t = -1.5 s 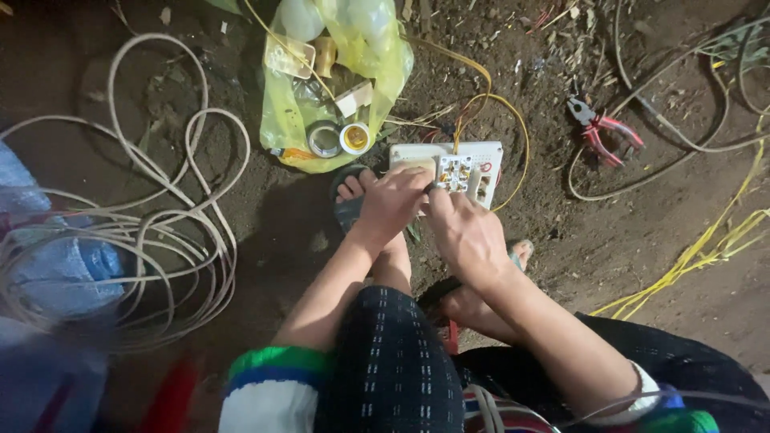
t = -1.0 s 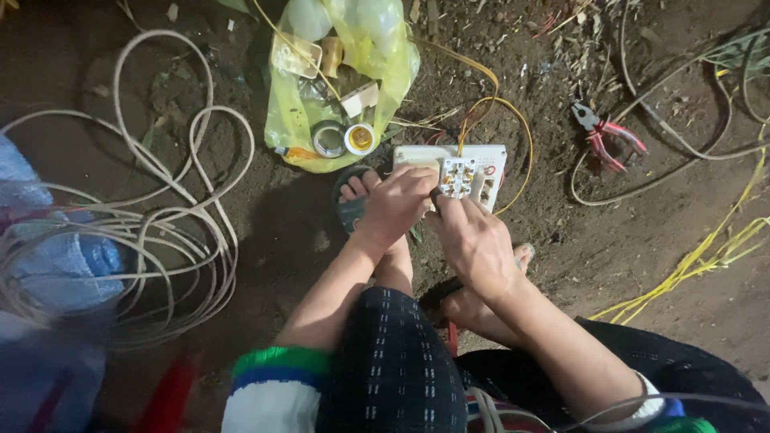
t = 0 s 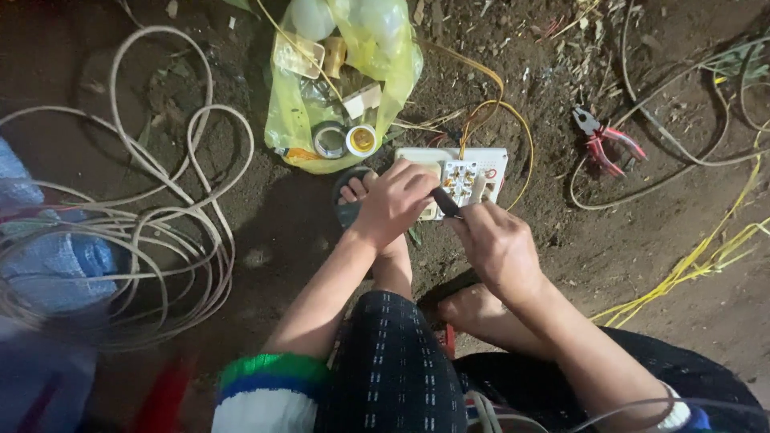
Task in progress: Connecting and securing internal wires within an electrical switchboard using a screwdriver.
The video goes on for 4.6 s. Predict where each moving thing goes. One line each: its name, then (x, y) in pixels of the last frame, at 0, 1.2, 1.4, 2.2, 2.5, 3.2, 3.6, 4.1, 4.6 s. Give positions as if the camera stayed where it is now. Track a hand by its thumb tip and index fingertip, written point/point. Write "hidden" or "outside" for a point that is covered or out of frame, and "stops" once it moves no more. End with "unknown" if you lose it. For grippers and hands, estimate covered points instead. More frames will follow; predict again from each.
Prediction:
black-handled screwdriver: (446, 202) (451, 193) (450, 189) (489, 214) (485, 213) stops
left hand: (441, 198)/(442, 186) (425, 184)/(432, 154) (420, 180)/(430, 157) (432, 170)/(425, 175) (433, 172)/(424, 175) (439, 175)/(432, 182) (439, 176)/(429, 175) (427, 155)/(428, 155) (316, 153)/(316, 138)
right hand: (455, 224)/(465, 221) (451, 212)/(464, 185) (462, 209)/(457, 199) (503, 235)/(501, 223) (497, 235)/(496, 224) (491, 235)/(493, 223) (489, 238)/(491, 225) stops

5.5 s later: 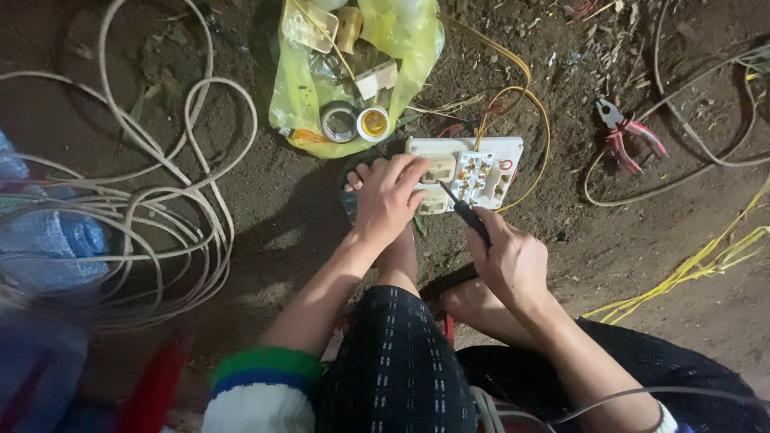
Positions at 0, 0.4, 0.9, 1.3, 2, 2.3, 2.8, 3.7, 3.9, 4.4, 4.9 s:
black-handled screwdriver: (467, 213) (474, 218) (509, 301) (506, 308) (491, 268) (483, 226) (473, 195) (458, 172) (453, 169) (464, 179) (462, 182)
left hand: (426, 189)/(430, 159) (373, 233)/(376, 206) outside outside (363, 306)/(348, 277) (408, 177)/(402, 169) (454, 178)/(458, 172) (453, 162)/(466, 166) (450, 162)/(465, 173) (458, 161)/(475, 167) (452, 165)/(470, 171)
right hand: (475, 239)/(478, 211) (475, 241)/(482, 210) (501, 326)/(522, 286) (506, 330)/(513, 296) (486, 289)/(491, 268) (484, 247)/(488, 222) (468, 216)/(474, 194) (453, 197)/(464, 201) (459, 196)/(464, 192) (446, 204)/(461, 183) (453, 205)/(468, 178)

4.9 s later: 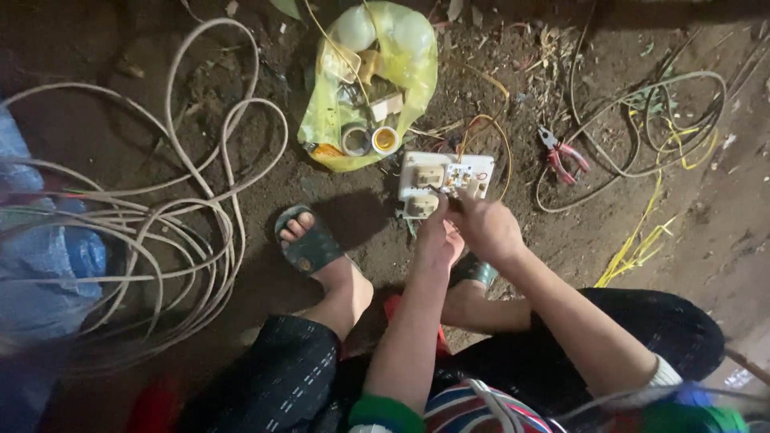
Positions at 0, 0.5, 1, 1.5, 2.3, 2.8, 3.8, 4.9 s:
black-handled screwdriver: (452, 202) (448, 196) (447, 193) (462, 203) (455, 206) (453, 199) (459, 203) (469, 204)
left hand: (441, 192)/(453, 197) (441, 195)/(449, 201) (436, 190)/(448, 201) (446, 192)/(457, 202) (436, 200)/(442, 209) (445, 187)/(452, 209) (443, 188)/(455, 192) (455, 187)/(461, 195)
right hand: (453, 217)/(459, 197) (452, 217)/(457, 204) (452, 217)/(454, 202) (460, 216)/(480, 221) (452, 215)/(466, 217) (461, 221)/(461, 216) (460, 217)/(473, 204) (463, 212)/(483, 221)

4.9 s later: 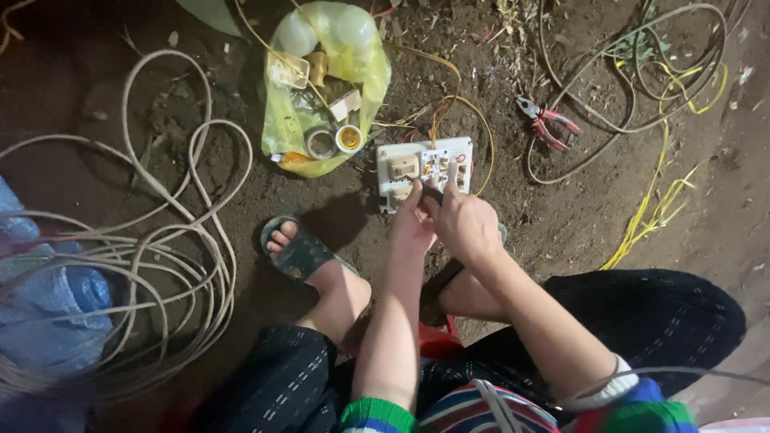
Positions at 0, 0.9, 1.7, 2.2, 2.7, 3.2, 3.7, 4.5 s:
black-handled screwdriver: (431, 192) (423, 190) (419, 187) (430, 194) (427, 196) (417, 189) (425, 191) (411, 185)
left hand: (416, 177)/(426, 185) (415, 181)/(426, 189) (413, 182)/(426, 190) (418, 183)/(430, 183) (417, 188)/(427, 192) (414, 184)/(417, 196) (418, 182)/(420, 187) (407, 185)/(409, 192)
right hand: (420, 201)/(443, 206) (444, 209)/(432, 186) (433, 208)/(437, 200) (414, 206)/(434, 220) (417, 222)/(435, 199) (423, 209)/(432, 203) (423, 203)/(433, 192) (422, 201)/(428, 201)

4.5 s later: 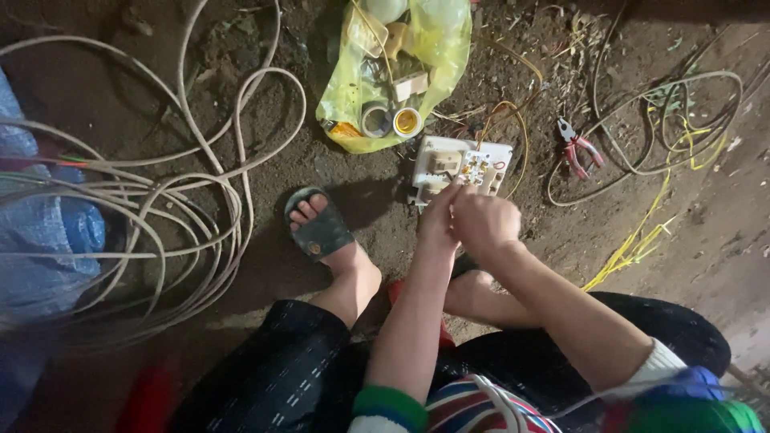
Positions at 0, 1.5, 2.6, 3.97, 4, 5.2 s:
black-handled screwdriver: (458, 185) (451, 182) (499, 210) (475, 199) (475, 199) (461, 192)
left hand: (454, 184)/(453, 191) (444, 175)/(444, 187) (432, 177)/(430, 179) (442, 183)/(437, 177) (442, 183)/(437, 177) (456, 186)/(463, 192)
right hand: (468, 204)/(472, 205) (480, 194)/(480, 201) (501, 227)/(503, 211) (478, 214)/(480, 209) (478, 214)/(480, 208) (473, 210)/(476, 200)

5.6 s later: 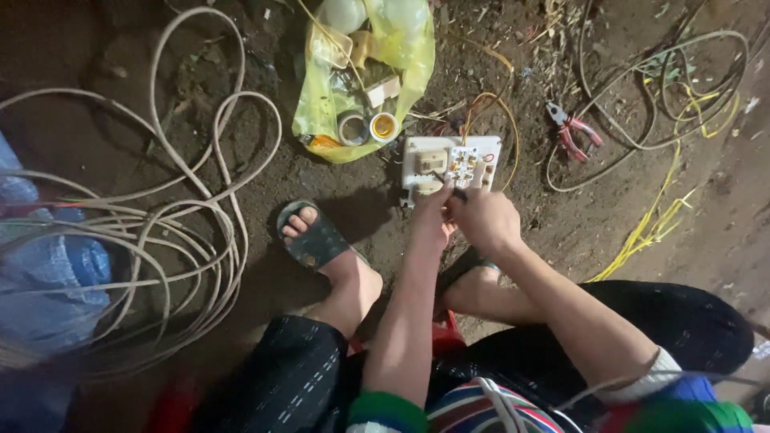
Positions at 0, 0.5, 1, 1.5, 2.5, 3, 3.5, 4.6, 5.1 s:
black-handled screwdriver: (457, 192) (457, 186) (445, 184) (459, 188) (459, 186) (457, 197) hidden (587, 331) outside
left hand: (449, 177)/(447, 189) (441, 170)/(452, 184) (432, 177)/(443, 182) (445, 171)/(450, 176) (446, 168)/(450, 173) (429, 177)/(428, 182) (350, 170)/(343, 164) (347, 258)/(326, 253) outside
right hand: (448, 203)/(459, 214) (443, 199)/(455, 191) (459, 203)/(455, 190) (457, 192)/(471, 216) (459, 197)/(474, 207) (478, 218)/(480, 207) unknown

